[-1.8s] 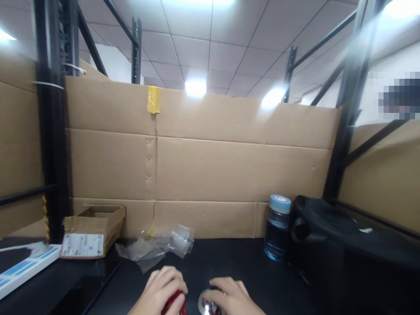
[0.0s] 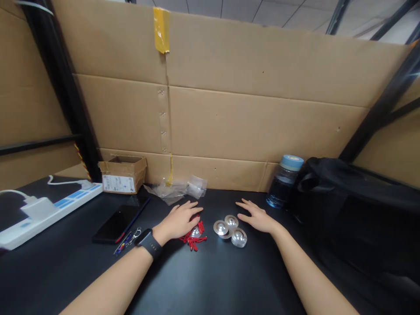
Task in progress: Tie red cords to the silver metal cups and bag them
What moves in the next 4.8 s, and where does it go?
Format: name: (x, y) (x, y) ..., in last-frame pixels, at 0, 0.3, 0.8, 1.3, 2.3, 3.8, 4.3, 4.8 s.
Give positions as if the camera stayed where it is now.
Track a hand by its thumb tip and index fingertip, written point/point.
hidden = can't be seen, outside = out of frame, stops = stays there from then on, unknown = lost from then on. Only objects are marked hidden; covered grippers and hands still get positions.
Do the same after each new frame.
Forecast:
right hand: (238, 215)/(236, 203) (238, 215)/(236, 203) (238, 215)/(236, 203) (238, 215)/(236, 203) (238, 218)/(235, 201) (236, 217)/(231, 194) unknown

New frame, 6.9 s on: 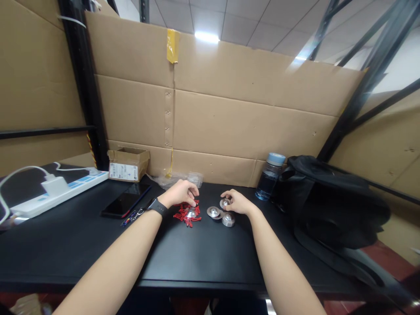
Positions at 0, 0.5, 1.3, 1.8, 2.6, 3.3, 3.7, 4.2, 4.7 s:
silver metal cup: (225, 203) (225, 202) (224, 195) (217, 189) (211, 188) stops
red cord: (194, 198) (192, 195) (193, 195) (203, 186) (206, 187) stops
left hand: (196, 208)/(197, 198) (195, 199)/(197, 194) (193, 192)/(193, 195) (203, 189)/(203, 188) (207, 189)/(209, 187) stops
right hand: (225, 210)/(221, 199) (228, 210)/(219, 200) (224, 202)/(222, 192) (213, 195)/(215, 184) (206, 194)/(209, 184) stops

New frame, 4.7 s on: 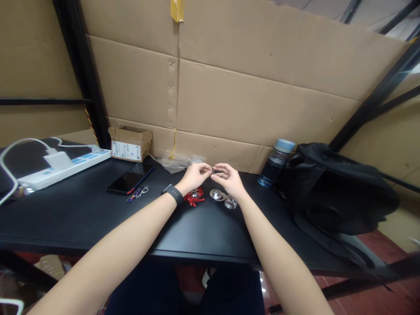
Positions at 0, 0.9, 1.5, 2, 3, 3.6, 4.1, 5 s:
left hand: (211, 173)/(213, 172) (211, 175)/(210, 166) (210, 175)/(209, 168) (212, 174)/(209, 166) (211, 174)/(210, 170) (216, 173)/(215, 167) (216, 173)/(215, 168) (216, 181)/(218, 174)
right hand: (212, 178)/(216, 168) (210, 180)/(213, 172) (211, 180)/(211, 172) (211, 180)/(213, 171) (210, 179)/(211, 173) (215, 173)/(214, 171) (215, 172)/(215, 174) (220, 171)/(219, 175)

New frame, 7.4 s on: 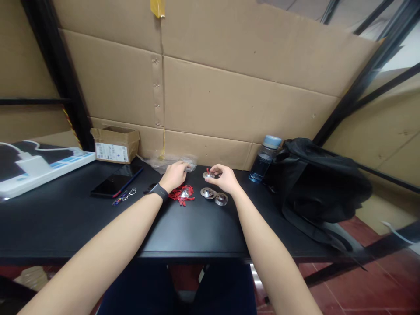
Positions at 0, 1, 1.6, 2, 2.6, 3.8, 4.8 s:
silver metal cup: (221, 199) (221, 199) (221, 199) (221, 199) (221, 198) (223, 191) (209, 170)
red cord: (209, 170) (213, 168) (214, 178) (212, 177) (212, 177) (212, 177) hidden
red cord: hidden hidden hidden hidden (191, 186) (193, 176) (204, 168)
left hand: (185, 172)/(191, 168) (185, 168)/(187, 168) (198, 186)/(200, 185) (196, 186)/(198, 183) (192, 187)/(193, 189) (196, 180)/(194, 180) (204, 171)/(205, 169)
right hand: (206, 180)/(210, 173) (209, 176)/(214, 171) (212, 186)/(213, 181) (216, 195)/(216, 189) (222, 207)/(217, 196) (224, 198)/(218, 191) (206, 177)/(207, 165)

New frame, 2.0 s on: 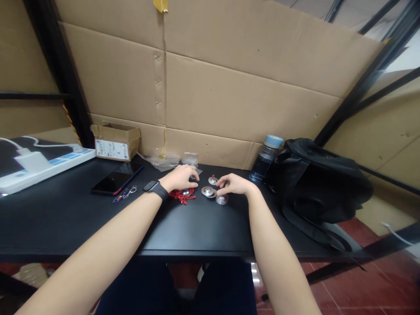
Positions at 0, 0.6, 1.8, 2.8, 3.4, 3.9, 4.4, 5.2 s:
silver metal cup: (222, 199) (222, 197) (224, 191) (211, 169) (207, 169) (201, 169) (201, 170) (200, 174)
red cord: hidden (192, 185) (194, 175) (206, 167) (205, 168) (206, 165) (207, 168) (205, 172)
left hand: (196, 185)/(199, 182) (193, 186)/(193, 187) (197, 179)/(195, 178) (206, 170)/(206, 168) (205, 170)/(206, 171) (205, 169)/(205, 169) (206, 170)/(206, 171) (206, 175)/(206, 178)
right hand: (217, 194)/(217, 189) (223, 207)/(218, 195) (225, 197)/(219, 190) (208, 176)/(208, 163) (204, 176)/(209, 167) (207, 168)/(205, 169) stops

